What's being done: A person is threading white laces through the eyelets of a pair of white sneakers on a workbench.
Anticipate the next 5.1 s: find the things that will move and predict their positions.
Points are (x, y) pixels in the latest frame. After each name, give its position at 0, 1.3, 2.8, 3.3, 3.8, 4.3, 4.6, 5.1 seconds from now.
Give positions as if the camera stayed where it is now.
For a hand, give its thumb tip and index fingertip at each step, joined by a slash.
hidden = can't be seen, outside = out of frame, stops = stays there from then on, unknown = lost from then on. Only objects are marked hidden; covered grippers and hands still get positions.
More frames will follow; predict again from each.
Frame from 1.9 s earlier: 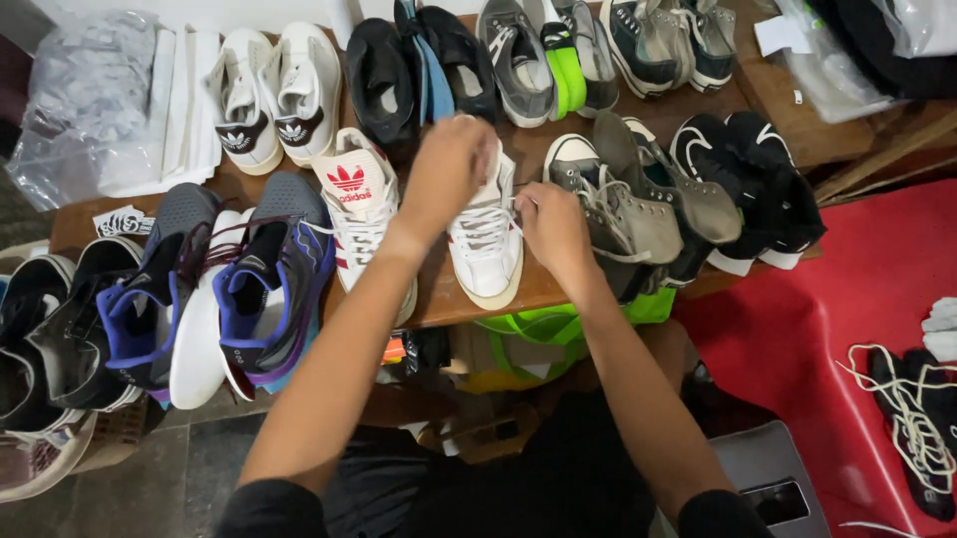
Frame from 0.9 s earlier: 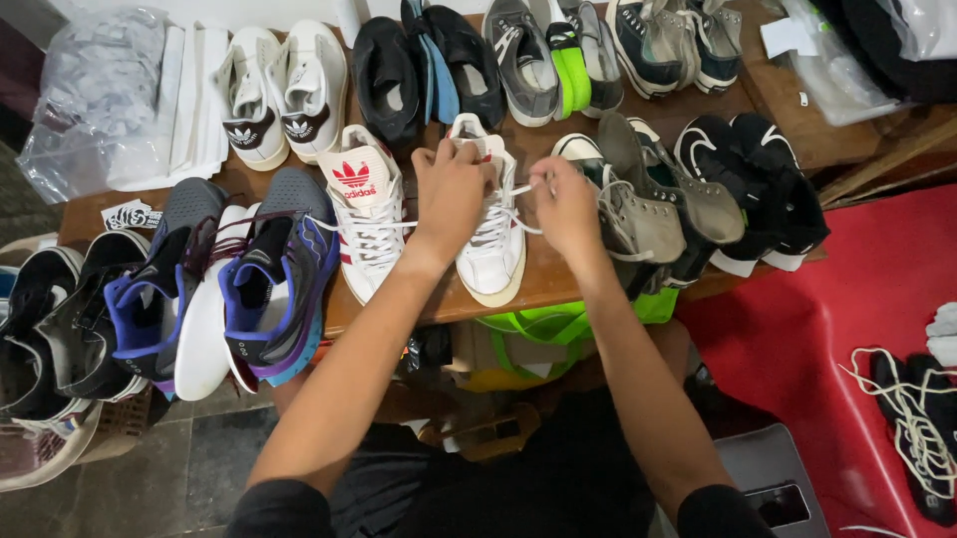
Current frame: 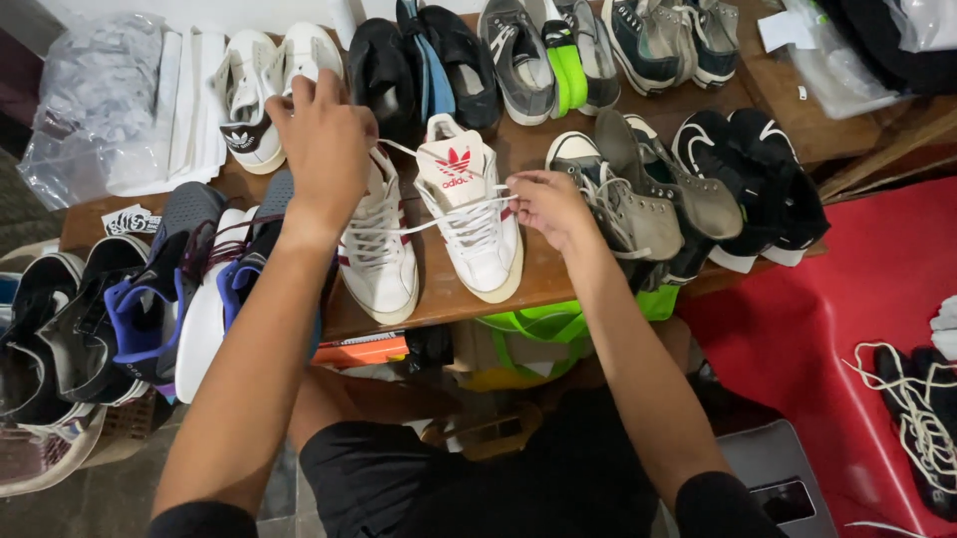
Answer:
white shoelace: (473, 218) (471, 212) (459, 204) (444, 201) (436, 217) (452, 208) (460, 210) (445, 220)
left hand: (350, 135)/(374, 139) (296, 151)/(308, 145) (255, 215)/(255, 220) (248, 169)/(266, 181) (253, 195)/(276, 188) (244, 210)/(270, 208) (303, 224)/(330, 226) (375, 203)/(384, 196)
right hand: (506, 184)/(506, 180) (513, 175)/(499, 187) (500, 177)/(485, 173) (476, 204)/(470, 206) (463, 218)/(462, 216) (342, 248)/(350, 254) (351, 215)/(339, 219) (442, 179)/(430, 173)

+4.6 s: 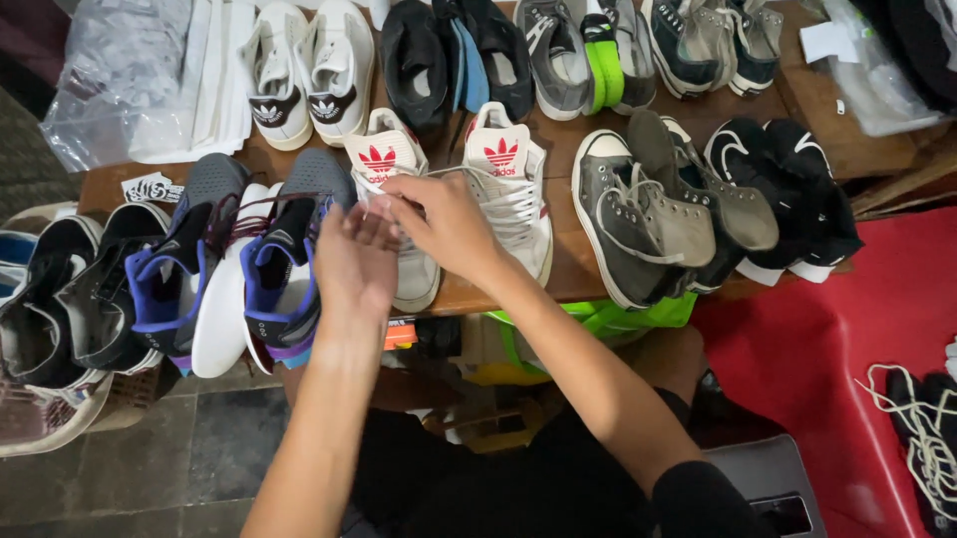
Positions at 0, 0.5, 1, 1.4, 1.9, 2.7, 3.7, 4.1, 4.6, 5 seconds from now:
white shoelace: (499, 202) (480, 211) (486, 208) (495, 211) (496, 208) (512, 198) stops
left hand: (335, 204)/(361, 208) (411, 189)/(419, 182) (450, 181)/(461, 187) (471, 204)/(473, 203) (475, 199)/(470, 204) (460, 196)/(478, 185) (473, 152)/(488, 140) (527, 135)/(529, 136) (526, 141)/(520, 135) (533, 164)/(527, 157)
right hand: (389, 199)/(376, 202) (481, 168)/(469, 162) (485, 191)/(474, 185) (491, 192)/(485, 188) (492, 195)/(488, 195) (582, 150)/(582, 150) (550, 155)/(550, 154) (560, 154)/(561, 154) stops

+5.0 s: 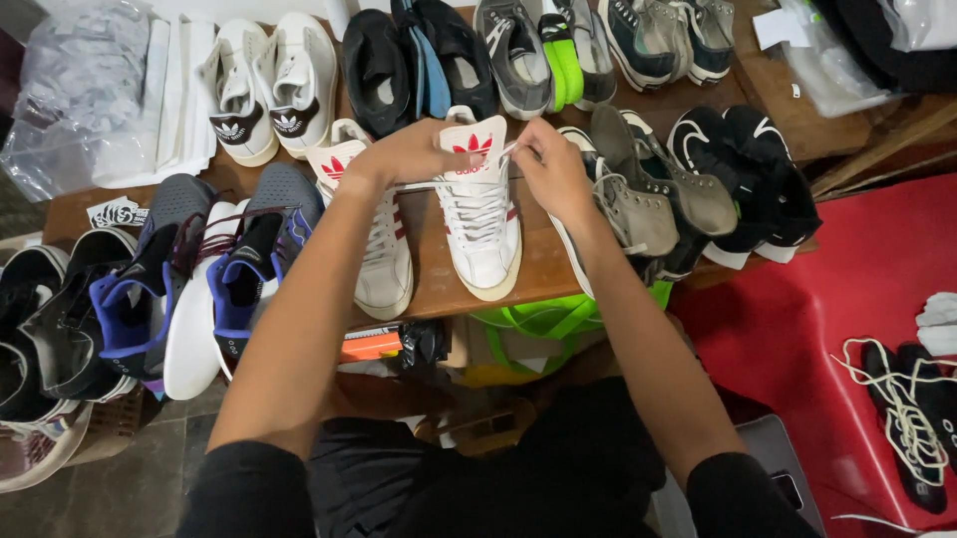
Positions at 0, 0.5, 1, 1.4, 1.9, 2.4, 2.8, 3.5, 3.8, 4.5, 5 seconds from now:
left hand: (489, 164)/(484, 158) (426, 167)/(432, 168) (422, 164)/(436, 140) (448, 220)/(460, 205) (467, 238)/(468, 232) (459, 236)/(469, 238) (457, 236)/(462, 239) (463, 230)/(466, 231) (454, 230)/(461, 232) (458, 219)/(465, 221) (442, 227)/(450, 222)
right hand: (518, 150)/(518, 153) (519, 150)/(520, 153) (520, 145)/(521, 132) (516, 194)/(493, 188) (505, 232)/(494, 228) (502, 225)/(498, 230) (501, 229)/(502, 230) (496, 220)/(486, 219) (496, 219)/(493, 223) (497, 209)/(485, 207) (502, 206)/(501, 210)

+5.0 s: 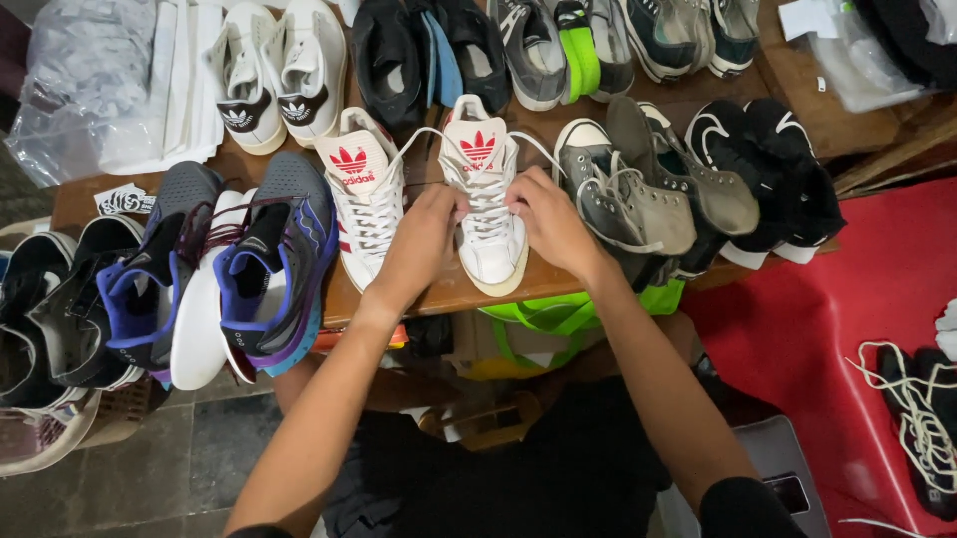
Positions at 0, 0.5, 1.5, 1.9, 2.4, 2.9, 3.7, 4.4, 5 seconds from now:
left hand: (452, 222)/(460, 217) (472, 200)/(472, 191) (459, 201)/(455, 206) (467, 185)/(467, 186) (469, 188)/(466, 189) (453, 184)/(448, 184) (468, 132)/(485, 130) (458, 177)/(465, 121) (439, 155)/(451, 139)
right hand: (514, 201)/(513, 205) (504, 190)/(492, 191) (513, 190)/(513, 193) (509, 176)/(496, 172) (503, 181)/(501, 182) (514, 183)/(514, 179) (520, 162)/(497, 160) (501, 179)/(498, 173) (525, 152)/(521, 149)

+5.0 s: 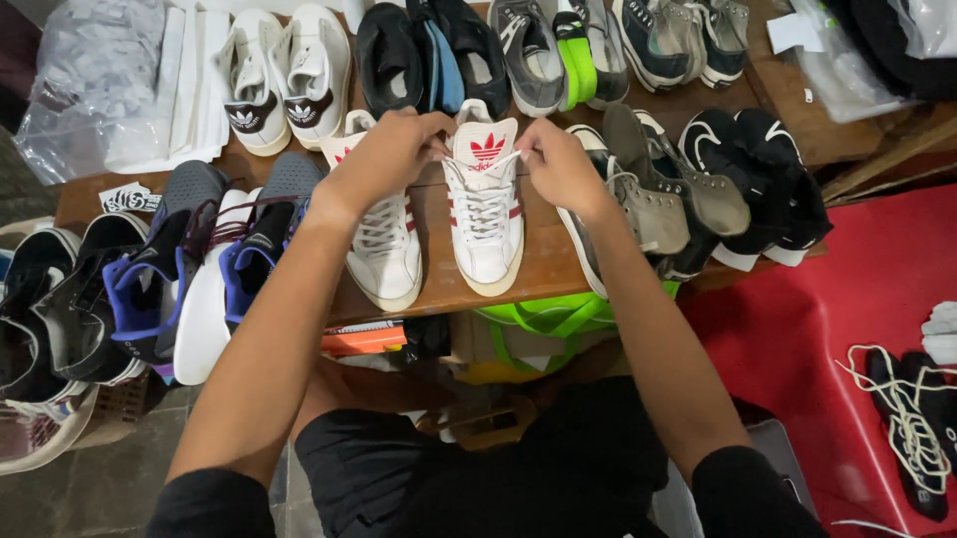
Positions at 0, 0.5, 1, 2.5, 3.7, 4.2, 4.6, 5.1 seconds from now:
left hand: (443, 155)/(455, 140) (415, 151)/(419, 156) (427, 82)/(436, 74) (493, 90)/(512, 78) (423, 152)/(445, 164) (454, 182)/(457, 178) (464, 187)/(467, 188) (473, 186)/(473, 189)
right hand: (525, 154)/(521, 151) (523, 151)/(523, 148) (511, 139)/(502, 139) (452, 277)/(438, 259) (486, 174)/(488, 131) (483, 151)/(487, 135) stops

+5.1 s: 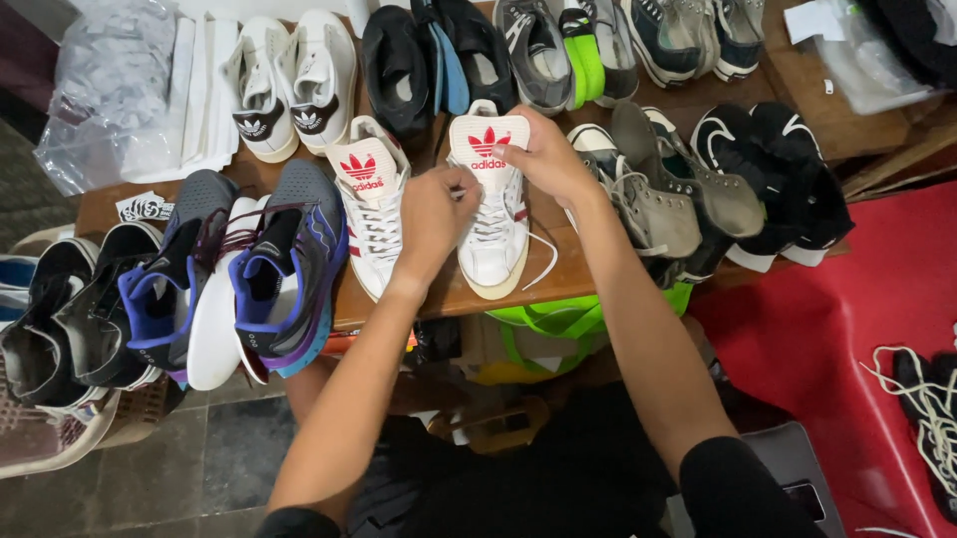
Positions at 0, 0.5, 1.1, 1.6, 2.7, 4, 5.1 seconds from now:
left hand: (479, 191)/(479, 193) (477, 187)/(480, 188) (468, 193)/(470, 190) (479, 188)/(478, 121) (488, 191)/(480, 139) stops
right hand: (490, 153)/(493, 136) (500, 159)/(541, 100) (476, 170)/(476, 148) (478, 172)/(479, 149) (490, 193)/(494, 192) (478, 188)/(490, 190) (492, 193)/(496, 184)

